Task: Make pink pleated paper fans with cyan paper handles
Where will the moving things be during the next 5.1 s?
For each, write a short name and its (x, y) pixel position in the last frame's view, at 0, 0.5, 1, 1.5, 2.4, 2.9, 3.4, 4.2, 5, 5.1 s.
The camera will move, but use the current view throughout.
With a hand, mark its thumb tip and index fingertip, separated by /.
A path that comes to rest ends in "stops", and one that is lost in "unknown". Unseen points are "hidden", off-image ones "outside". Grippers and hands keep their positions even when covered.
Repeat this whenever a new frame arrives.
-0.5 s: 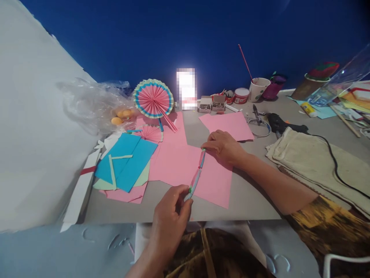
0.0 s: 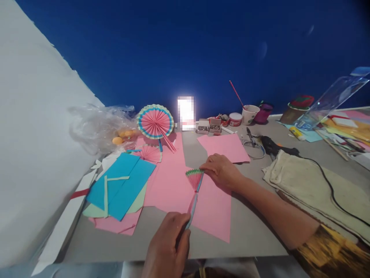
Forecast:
right hand: (203, 169)/(200, 170) (196, 180)/(186, 176) (201, 175)/(200, 179) (203, 169)/(201, 173) stops

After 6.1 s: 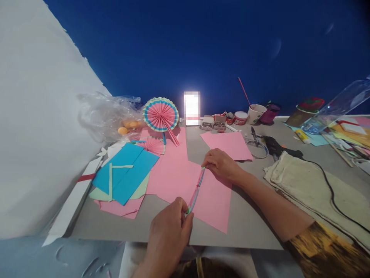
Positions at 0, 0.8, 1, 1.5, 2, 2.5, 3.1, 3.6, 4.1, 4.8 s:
left hand: (185, 213)/(185, 218) (182, 212)/(183, 221) (183, 213)/(183, 220) (183, 198)/(176, 210) (195, 181)/(195, 186) (195, 181)/(195, 187) (196, 181)/(196, 185) (196, 181)/(195, 185) (197, 181)/(196, 184) (194, 190)/(199, 178)
right hand: (205, 165)/(202, 168) (205, 165)/(203, 168) (205, 165)/(203, 168) (206, 165)/(203, 168) (206, 165)/(202, 165) (208, 164)/(209, 166) (208, 180)/(216, 183) (207, 188)/(214, 187) (208, 186)/(213, 186) (208, 175)/(210, 172)

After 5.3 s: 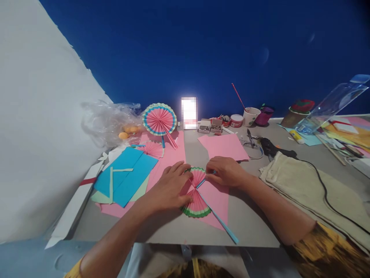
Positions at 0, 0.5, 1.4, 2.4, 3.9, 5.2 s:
pink pleated fan with green rim and cyan handles: (197, 192) (198, 191) (195, 191) (198, 192) (196, 193) (190, 183)
left hand: (191, 197)/(195, 180) (193, 199)/(195, 180) (191, 187)/(194, 186) (194, 192)/(195, 181) (193, 186)/(197, 175) (184, 180)/(183, 182)

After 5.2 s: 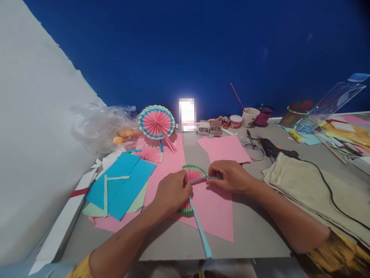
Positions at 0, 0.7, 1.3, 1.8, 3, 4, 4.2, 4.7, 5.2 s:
pink pleated fan with green rim and cyan handles: (192, 189) (194, 197) (196, 194) stops
left hand: (185, 186)/(184, 189) (188, 194)/(188, 197) (192, 187)/(191, 192) (196, 190)/(190, 194) (191, 189)/(188, 194) stops
right hand: (208, 181)/(212, 179) (207, 180)/(211, 180) (206, 180)/(211, 180) (206, 180)/(211, 180) (206, 179)/(211, 180) (208, 174)/(210, 176) (204, 184)/(205, 183) (205, 182)/(205, 181) (206, 181)/(206, 181)

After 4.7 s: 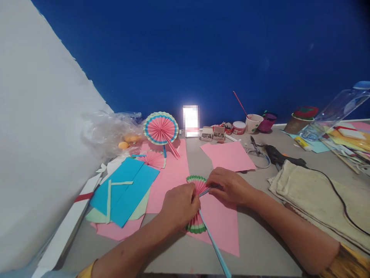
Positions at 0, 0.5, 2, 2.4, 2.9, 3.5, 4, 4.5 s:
small pink paper sheet: (228, 156) (228, 156) (219, 154) (210, 155) (208, 151) (215, 152) (203, 157) (203, 162)
right hand: (209, 189)/(208, 189) (210, 189)/(210, 188) (214, 188)/(214, 183) (213, 189)/(212, 181) (221, 158)/(231, 158) (228, 150)/(229, 154) (214, 155)/(215, 157) (222, 155)/(223, 147)

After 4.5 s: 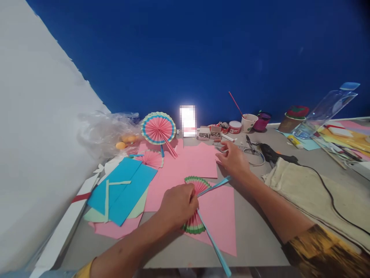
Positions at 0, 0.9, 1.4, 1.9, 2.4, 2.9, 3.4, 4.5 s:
pink pleated fan with green rim and cyan handles: (197, 202) (197, 202) (197, 203) (191, 195) (148, 185) (143, 188) (150, 186) (184, 203)
large pink paper sheet: (217, 216) (217, 216) (217, 216) (217, 216) (217, 216) (217, 216) (207, 215) (209, 216)
left hand: (192, 196)/(191, 202) (193, 196)/(190, 202) (192, 196)/(189, 202) (186, 189)/(183, 196) (147, 179)/(141, 189) (142, 182)/(136, 191) (148, 182)/(144, 190) (182, 180)/(179, 175)
right hand: (218, 154)/(219, 146) (207, 163)/(204, 164) (213, 160)/(217, 170) (214, 207)/(218, 204) (210, 203)/(217, 196) (212, 199)/(214, 188) (213, 197)/(218, 188) (199, 189)/(206, 188)

